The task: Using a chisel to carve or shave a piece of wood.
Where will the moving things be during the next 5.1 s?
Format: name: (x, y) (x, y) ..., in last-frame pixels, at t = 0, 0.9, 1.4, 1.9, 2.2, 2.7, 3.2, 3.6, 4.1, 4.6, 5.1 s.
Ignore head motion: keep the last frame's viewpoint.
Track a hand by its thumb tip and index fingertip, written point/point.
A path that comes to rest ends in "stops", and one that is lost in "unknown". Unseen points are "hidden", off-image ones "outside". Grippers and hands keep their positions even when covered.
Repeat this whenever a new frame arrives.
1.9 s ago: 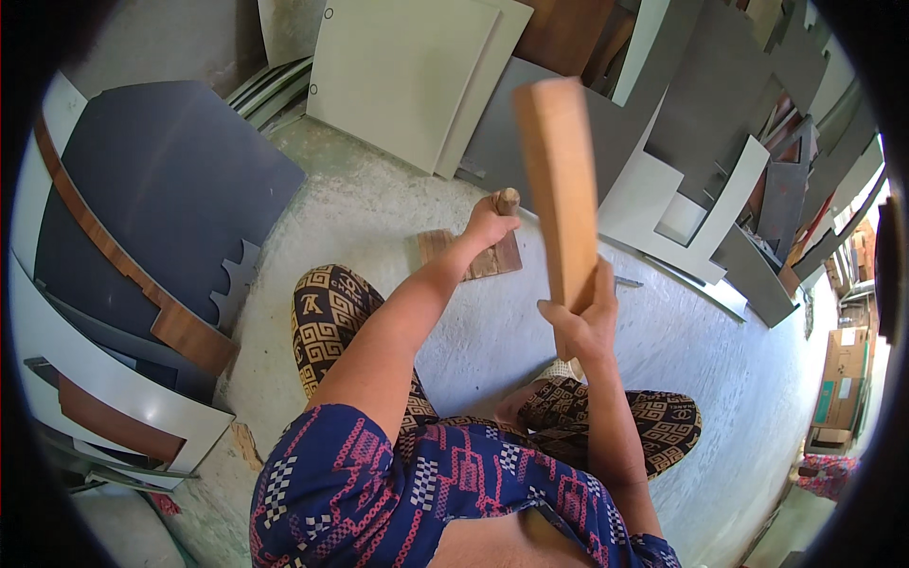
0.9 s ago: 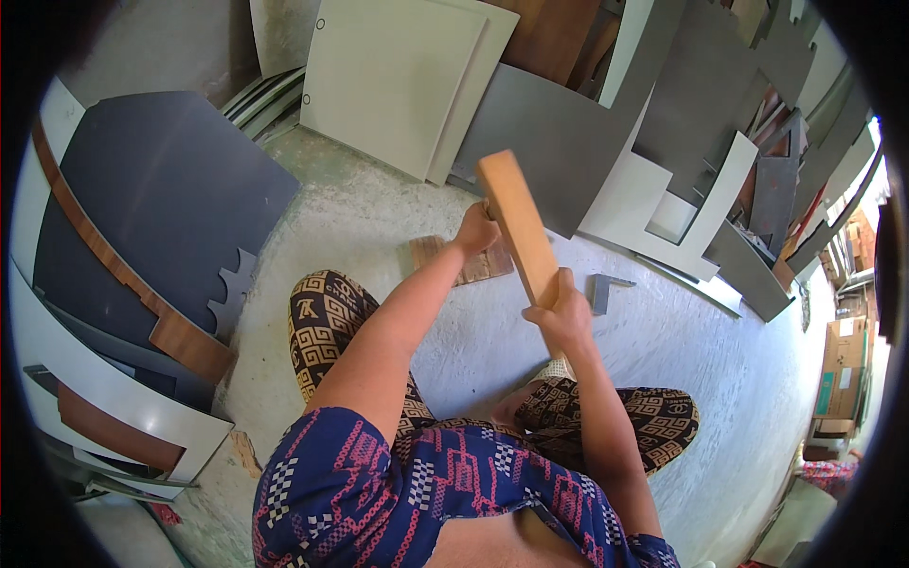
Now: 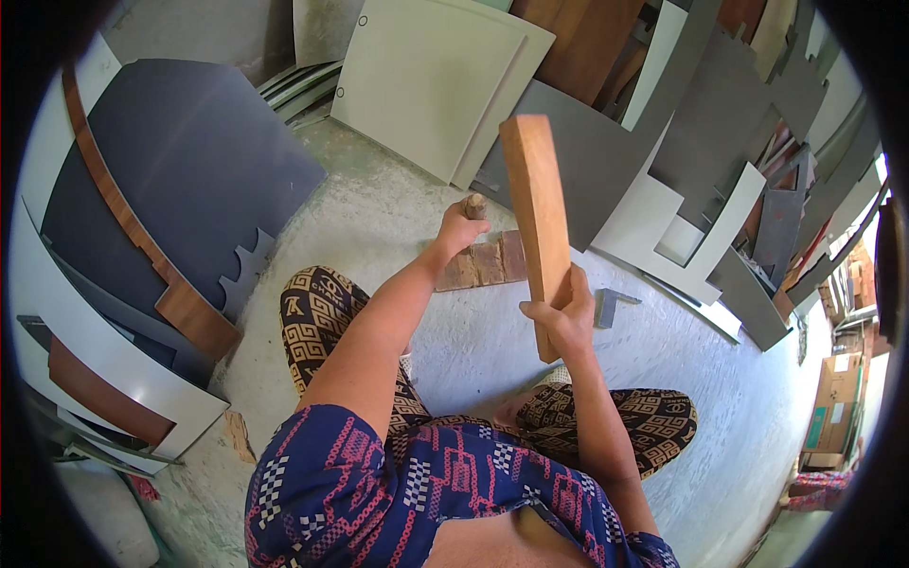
long light wooden mallet block: (543, 231) (518, 245) (549, 225) (569, 232) (590, 215) (598, 219) (547, 245) (541, 246) (562, 228) (548, 220) (524, 220)
wooden-handled chisel: (473, 217) (478, 218) (468, 213) (503, 221) (507, 222) (508, 219) (511, 220) (506, 220) (477, 216) stops
left hand: (487, 224)/(482, 218) (491, 220)/(487, 209) (489, 222)/(482, 216) (518, 229)/(512, 220) (519, 230)/(516, 220) (522, 230)/(519, 216) (529, 229)/(528, 217) (529, 230)/(529, 216) (493, 225)/(490, 217) (489, 230)/(485, 222) (490, 225)/(488, 214)
right hand: (528, 302)/(556, 270) (516, 314)/(546, 271) (536, 302)/(564, 269) (550, 299)/(577, 271) (555, 294)/(589, 262) (550, 295)/(586, 266) (545, 303)/(575, 272) (543, 303)/(571, 277) (542, 291)/(568, 271) (527, 298)/(562, 261) (515, 308)/(548, 263)

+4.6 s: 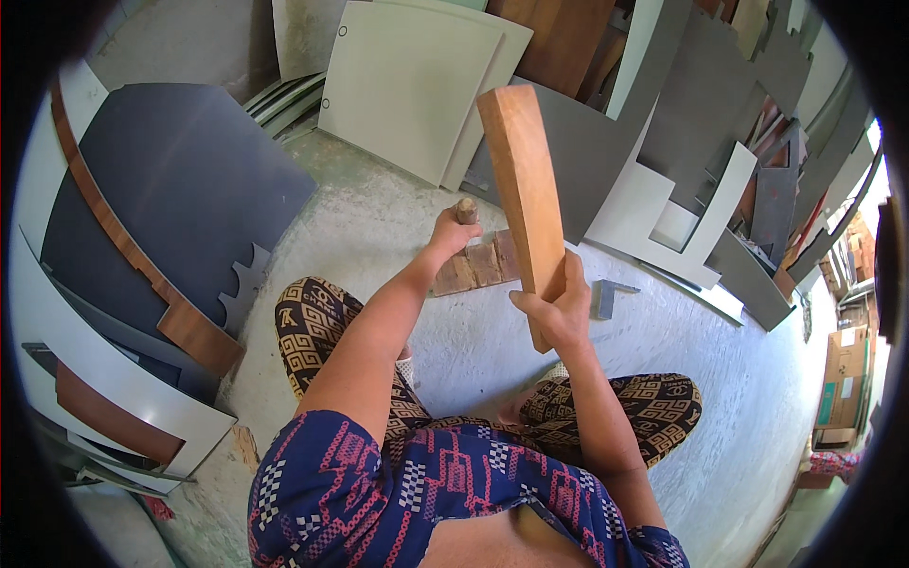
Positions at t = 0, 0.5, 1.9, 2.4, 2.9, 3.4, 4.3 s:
long light wooden mallet block: (531, 213) (508, 215) (553, 214) (528, 218) (511, 221) (556, 206) (561, 215)
right hand: (516, 292)/(549, 253) (505, 304)/(536, 257) (532, 291)/(563, 246) (521, 298)/(557, 247) (511, 304)/(540, 258) (517, 296)/(553, 256) (540, 279)/(561, 258)

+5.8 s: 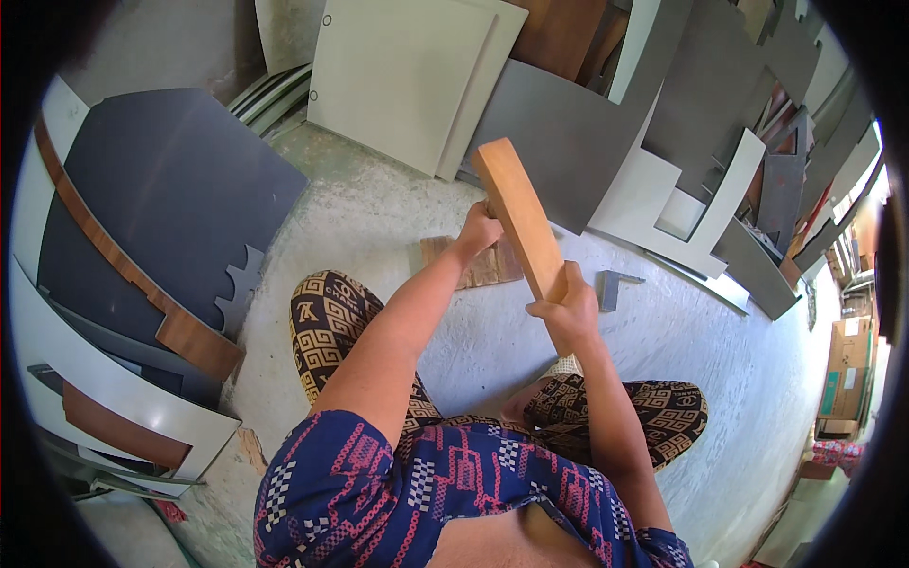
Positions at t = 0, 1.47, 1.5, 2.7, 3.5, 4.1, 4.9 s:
long light wooden mallet block: (530, 237) (575, 217) (578, 216) (538, 232) (533, 231) (568, 215) (617, 207)
wooden-handled chisel: (491, 214) (452, 204) (455, 202) (499, 208) (502, 204) (503, 202) (532, 214)
left hand: (513, 218)/(511, 209) (471, 210)/(464, 203) (472, 208)/(464, 201) (525, 214)/(525, 197) (528, 212)/(530, 194) (519, 211)/(517, 199) (546, 226)/(546, 214)
right hand: (534, 305)/(560, 271) (559, 279)/(579, 253) (561, 279)/(582, 252) (540, 301)/(568, 264) (539, 295)/(569, 253) (555, 286)/(583, 253) (576, 282)/(615, 245)

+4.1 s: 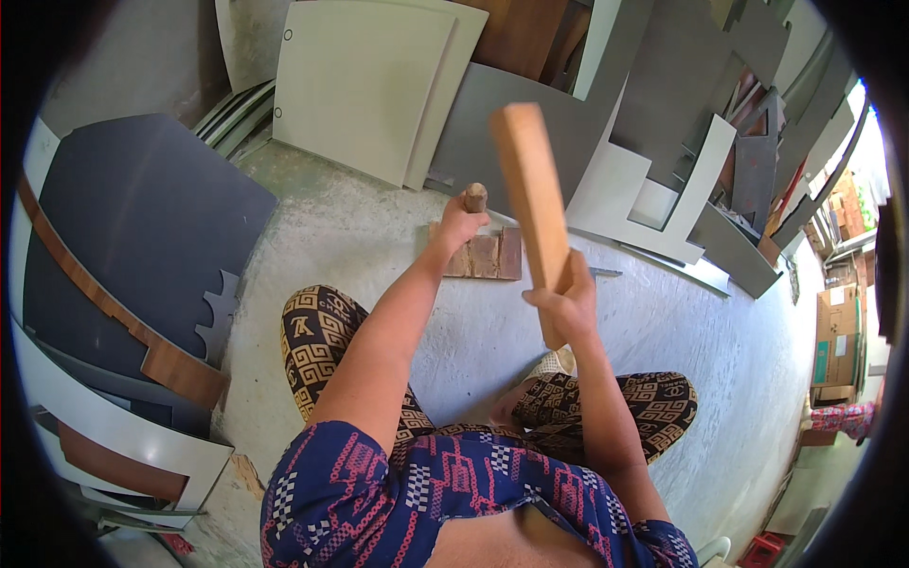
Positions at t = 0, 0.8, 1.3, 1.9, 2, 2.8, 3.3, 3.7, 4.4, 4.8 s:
long light wooden mallet block: (540, 219) (588, 207) (551, 233) (548, 230) (561, 225) (545, 240) (534, 249) (539, 252) (572, 230) (552, 238)
wooden-handled chisel: (474, 209) (504, 219) (506, 219) (502, 216) (494, 214) (498, 224) (494, 226) (498, 227) (488, 219) (467, 220)
left hand: (491, 217)/(488, 206) (519, 230)/(518, 218) (522, 230)/(524, 215) (516, 227)/(515, 216) (514, 223)/(511, 213) (515, 234)/(512, 226) (524, 228)/(526, 220) (520, 235)/(520, 227) (505, 227)/(500, 219) (482, 230)/(478, 220)
right hand: (531, 291)/(557, 255) (551, 286)/(589, 245) (542, 305)/(571, 270) (541, 297)/(564, 273) (546, 291)/(569, 267) (542, 309)/(572, 273) (539, 321)/(568, 281) (542, 309)/(570, 273) (548, 299)/(569, 274) (539, 306)/(561, 280)

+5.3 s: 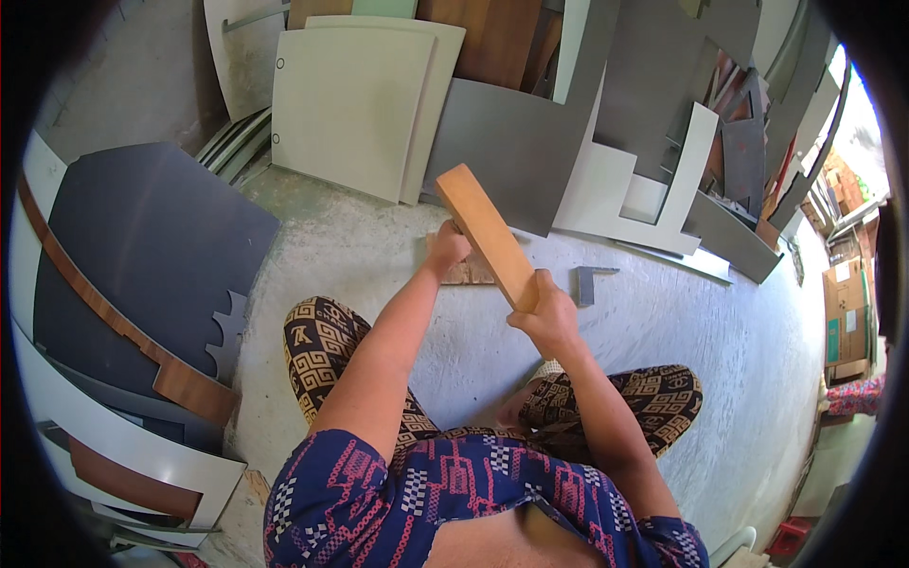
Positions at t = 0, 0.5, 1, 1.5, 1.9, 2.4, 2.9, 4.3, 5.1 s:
long light wooden mallet block: (500, 250) (512, 237) (522, 233) (532, 236) (507, 254) (517, 238) (522, 221) (536, 251) (525, 261)
wooden-handled chisel: (456, 230) (470, 227) (450, 224) (469, 230) (462, 232) (472, 230) (468, 231) (499, 239) hidden
left hand: (482, 228)/(480, 222) (474, 234)/(471, 224) (468, 231)/(463, 224) (482, 240)/(479, 233) (492, 233)/(489, 225) (485, 235)/(483, 229) (485, 235)/(480, 227) (523, 249)/(523, 236) (515, 245)/(516, 234)
right hand: (511, 315)/(534, 277) (513, 309)/(540, 264) (521, 307)/(546, 279) (529, 309)/(557, 271) (520, 318)/(544, 287) (522, 317)/(549, 277) (515, 313)/(545, 269) (545, 315)/(573, 276) (533, 326)/(557, 295)

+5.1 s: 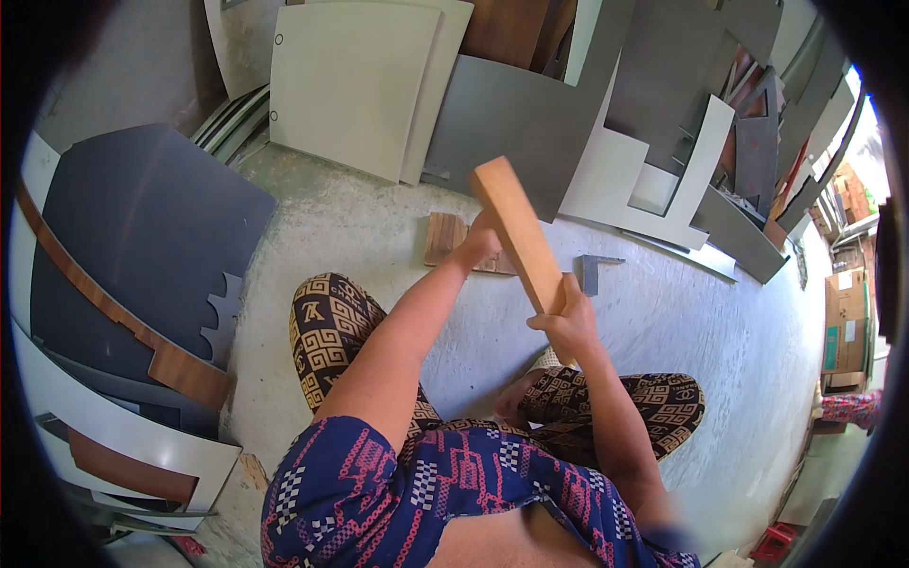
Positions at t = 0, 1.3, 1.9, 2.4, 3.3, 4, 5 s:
long light wooden mallet block: (528, 250) (530, 289) (530, 287) (538, 271) (462, 250) (512, 309) (512, 309)
wooden-handled chisel: hidden (387, 214) (429, 211) (439, 215) hidden (417, 261) (560, 164)
left hand: (518, 231)/(519, 219) (413, 224)/(403, 215) (453, 220)/(446, 210) (459, 228)/(454, 217) (457, 222)/(453, 211) (419, 272)/(417, 247) (305, 416)/(306, 391)
right hand: (535, 318)/(560, 286) (512, 314)/(542, 298) (516, 316)/(543, 297) (521, 305)/(549, 288) (482, 316)/(506, 285) (457, 256)/(462, 241) (568, 219)/(574, 161)

